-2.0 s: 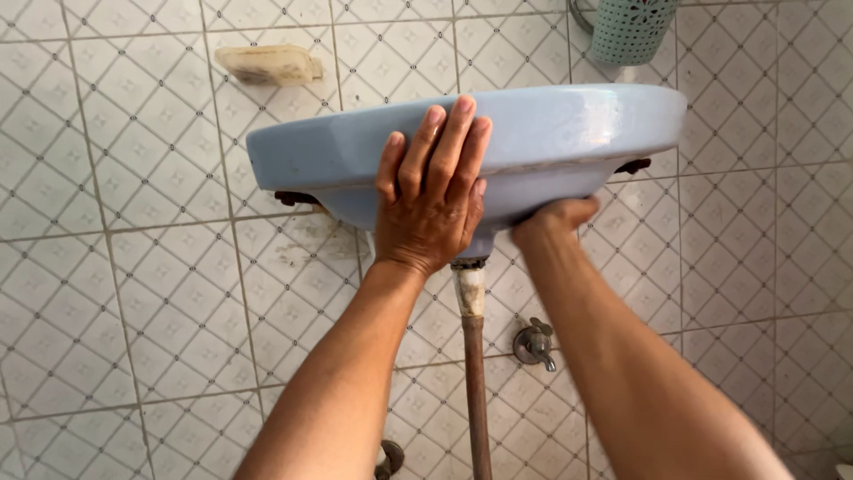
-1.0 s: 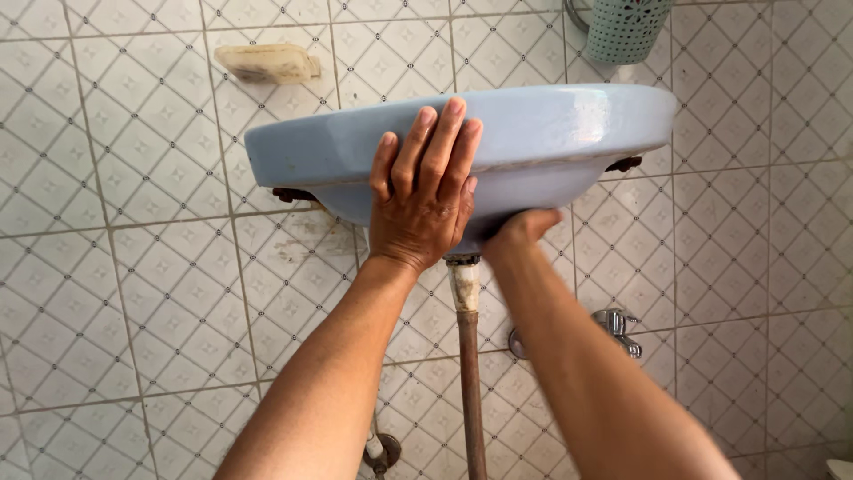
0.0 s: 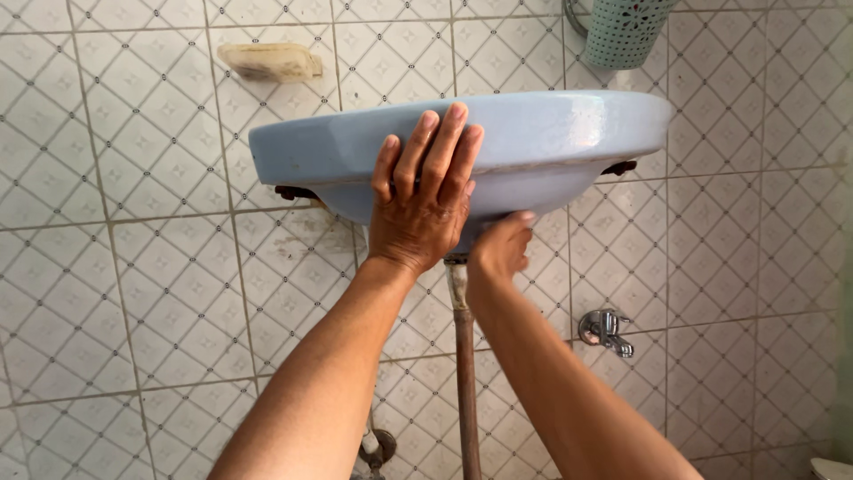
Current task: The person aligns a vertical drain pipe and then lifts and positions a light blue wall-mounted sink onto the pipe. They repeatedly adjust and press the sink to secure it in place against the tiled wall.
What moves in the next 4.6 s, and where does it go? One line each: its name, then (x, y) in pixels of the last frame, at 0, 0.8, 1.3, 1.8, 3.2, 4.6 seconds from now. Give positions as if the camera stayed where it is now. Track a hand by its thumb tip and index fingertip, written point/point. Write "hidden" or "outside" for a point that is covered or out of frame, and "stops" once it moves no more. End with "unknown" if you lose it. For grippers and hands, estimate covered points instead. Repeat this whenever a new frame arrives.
light blue ceramic sink: (460, 160) (461, 160) (467, 162) (455, 154) (444, 166) (433, 166)
left hand: (468, 176)/(476, 128) (445, 178)/(476, 131) (447, 177)/(480, 133) (457, 260)/(441, 204) (301, 196)/(326, 171) (340, 231)/(369, 216)
right hand: (530, 211)/(512, 220) (518, 209)/(496, 215) (525, 197)/(493, 202) (467, 176)/(475, 112) (453, 151)/(464, 93) (448, 154)/(458, 96)

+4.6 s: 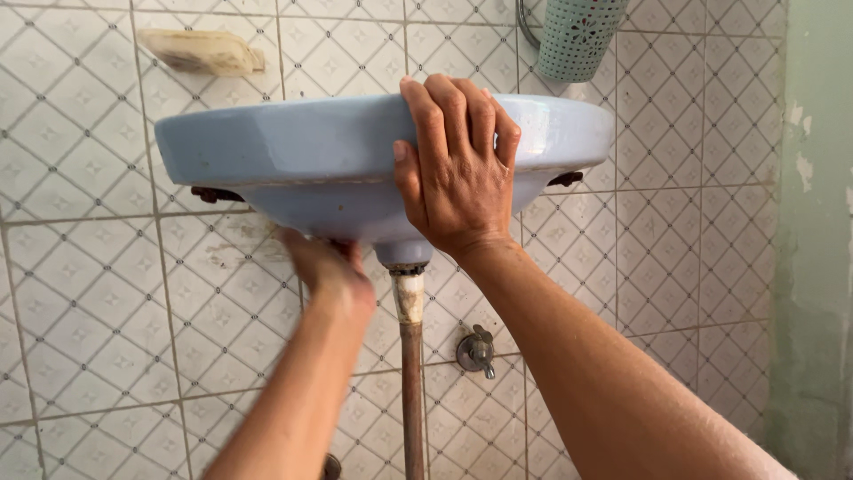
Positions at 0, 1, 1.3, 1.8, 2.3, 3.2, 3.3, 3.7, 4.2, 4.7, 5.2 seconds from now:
light blue ceramic sink: (386, 165) (381, 167) (379, 163) (374, 159) (377, 163) stops
left hand: (279, 236)/(316, 220) (341, 202)/(329, 224) (370, 232)/(288, 229) (345, 192)/(314, 225) (424, 261)/(401, 210) (417, 235)/(446, 213) (422, 229)/(436, 205) (412, 250)/(455, 226) (381, 278)/(421, 243) (334, 269)/(386, 243) (435, 242)/(449, 215)

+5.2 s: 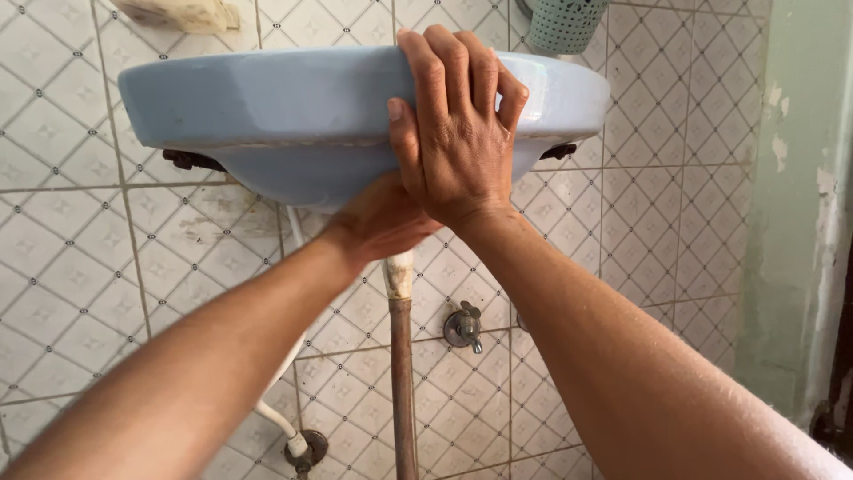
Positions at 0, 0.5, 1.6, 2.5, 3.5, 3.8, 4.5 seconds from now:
light blue ceramic sink: (367, 129) (369, 128) (384, 130) stops
left hand: (431, 213)/(445, 184) (430, 202)/(462, 167) (408, 235)/(452, 206) (428, 250)/(461, 205) (358, 219)/(359, 224) (239, 192)/(267, 192) (227, 183)/(264, 164)
right hand: (394, 112)/(412, 41) (399, 110)/(415, 37) (405, 104)/(420, 31) stops

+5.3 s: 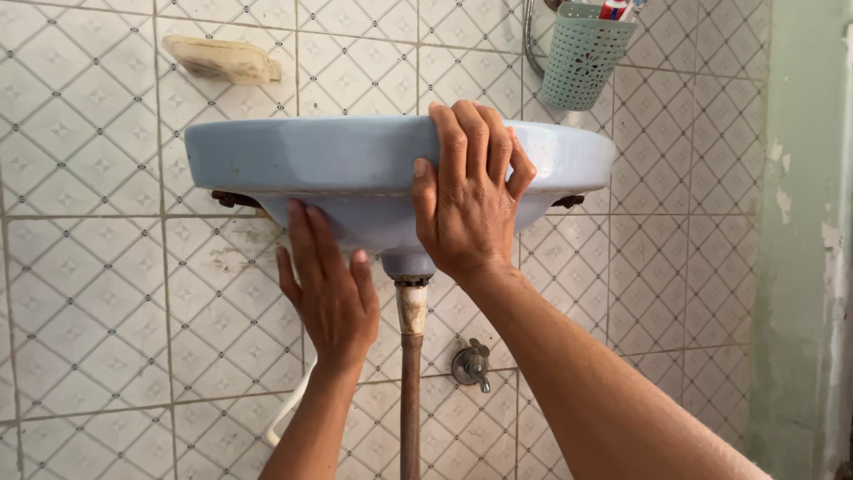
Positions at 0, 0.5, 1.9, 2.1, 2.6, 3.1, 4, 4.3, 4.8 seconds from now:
left hand: (358, 254)/(313, 213) (250, 198)/(279, 182) (421, 281)/(440, 241) (326, 272)/(377, 246) (388, 284)/(426, 254) (456, 301)/(469, 256) (479, 274)/(493, 242) (483, 258)/(512, 227) (452, 272)/(493, 240)

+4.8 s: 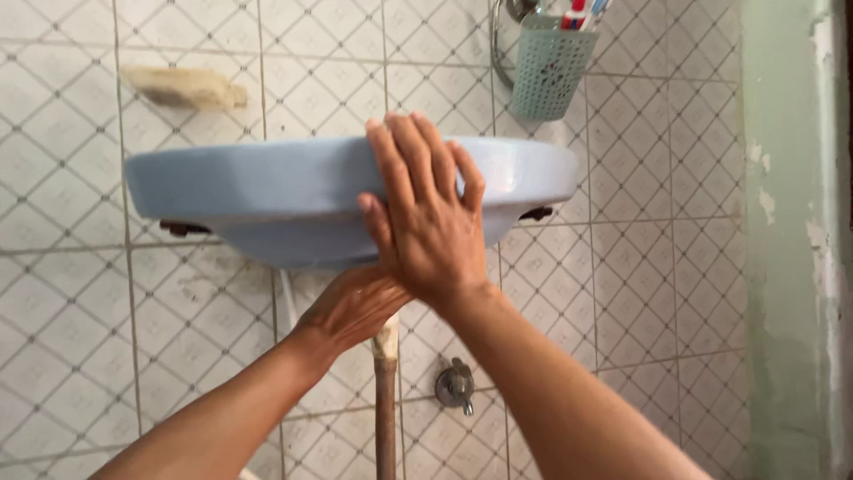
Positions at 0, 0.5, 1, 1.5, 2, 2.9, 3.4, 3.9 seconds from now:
left hand: (415, 293)/(456, 258) (435, 277)/(459, 240) (468, 278)/(502, 230) (338, 310)/(381, 279) (287, 282)/(284, 289) (340, 300)/(324, 310) (344, 289)/(314, 305) (361, 299)/(338, 286)
right hand: (365, 198)/(381, 124) (362, 201)/(380, 125) (363, 205)/(380, 130) (423, 277)/(401, 210) (447, 290)/(420, 269) (371, 272)/(383, 280) (371, 271)/(379, 277) (380, 278)/(383, 291)

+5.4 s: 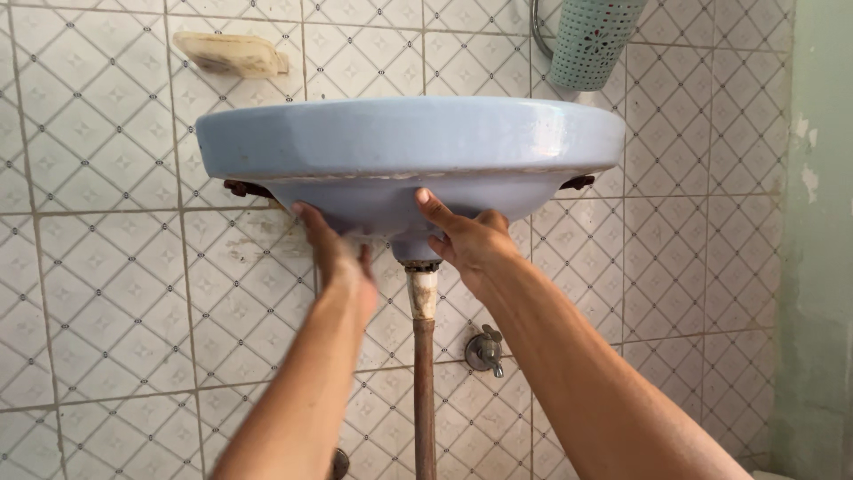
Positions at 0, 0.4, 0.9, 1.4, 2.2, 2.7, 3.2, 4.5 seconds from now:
light blue ceramic sink: (411, 165) (405, 165) (395, 164) (394, 164) (401, 163) (393, 174) (402, 163) (396, 169)
left hand: (298, 210)/(310, 222) (284, 222)/(307, 219) (308, 231)/(353, 220) (312, 228)/(362, 227) (408, 259)/(365, 202) (318, 256)/(269, 206) (366, 247)/(423, 201) (421, 231)/(467, 210)
right hand: (419, 198)/(454, 221) (417, 199)/(449, 220) (406, 200)/(449, 216) (407, 202)/(458, 213) (408, 208)/(462, 216) (423, 241)/(492, 204) (506, 269)/(482, 193) (539, 194)/(510, 171)

